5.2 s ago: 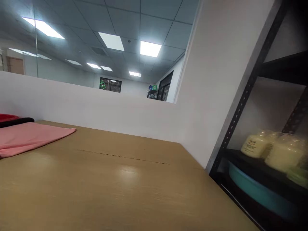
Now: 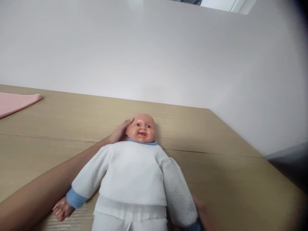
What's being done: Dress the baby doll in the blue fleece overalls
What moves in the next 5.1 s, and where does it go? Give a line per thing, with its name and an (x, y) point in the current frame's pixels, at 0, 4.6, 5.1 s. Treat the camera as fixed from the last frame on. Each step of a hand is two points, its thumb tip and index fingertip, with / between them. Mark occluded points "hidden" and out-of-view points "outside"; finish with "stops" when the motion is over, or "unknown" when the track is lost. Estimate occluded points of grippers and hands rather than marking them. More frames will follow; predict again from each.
baby doll in white outfit: (133, 189) outside outside

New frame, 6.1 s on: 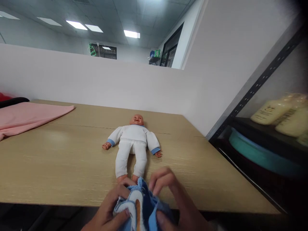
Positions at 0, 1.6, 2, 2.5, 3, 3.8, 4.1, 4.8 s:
blue fleece overalls: (141, 210) (136, 184) (137, 192) (137, 187) (134, 192) (135, 184) (133, 183) (129, 185)
left hand: (130, 210)/(135, 201) (131, 187)/(139, 163) (127, 174)/(128, 180) (124, 182)/(125, 182) (122, 174)/(132, 175) (126, 176)/(133, 177) (130, 183)/(129, 174) (120, 178)/(118, 173)

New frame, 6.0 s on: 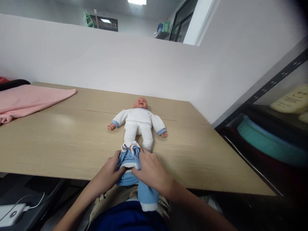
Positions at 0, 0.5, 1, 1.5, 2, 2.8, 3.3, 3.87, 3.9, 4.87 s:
blue fleece overalls: (132, 169) (135, 161) (137, 146) (140, 149) (142, 151) (141, 148) (140, 146) (142, 142) (142, 142) (150, 161)
left hand: (124, 165)/(125, 157) (125, 158)/(124, 145) (128, 148)/(128, 145) (128, 141)/(129, 127) (148, 141)/(146, 139) (145, 141)/(147, 139) (136, 148)/(145, 143) (141, 141)/(141, 142) (141, 141)/(140, 142) unknown
right hand: (135, 166)/(135, 156) (135, 160)/(134, 152) (138, 150)/(137, 142) (150, 144)/(142, 135) (152, 153)/(151, 150) (150, 151)/(144, 143) (152, 142)/(147, 144) (157, 140)/(154, 144) (158, 141)/(155, 145) (158, 169)/(160, 166)

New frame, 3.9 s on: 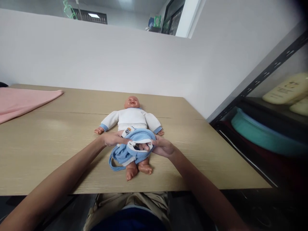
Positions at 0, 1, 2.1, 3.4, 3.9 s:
blue fleece overalls: (135, 145) (145, 164) (144, 163) (138, 148) (136, 149)
right hand: (150, 144)/(148, 147) (154, 173)/(156, 169) (153, 168)/(157, 164) (152, 154)/(151, 144) (149, 132)/(147, 133)

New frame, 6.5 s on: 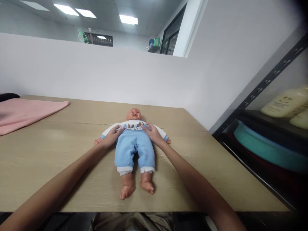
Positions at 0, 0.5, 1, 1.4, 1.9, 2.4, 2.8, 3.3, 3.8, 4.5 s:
left hand: (126, 127)/(125, 131) (122, 129)/(121, 133) (122, 132)/(122, 135) (119, 126)/(121, 129) (121, 129)/(122, 133) (118, 127)/(118, 130) (116, 131)/(117, 130) (116, 134)/(116, 132) (111, 126)/(111, 129) (118, 119)/(116, 123)

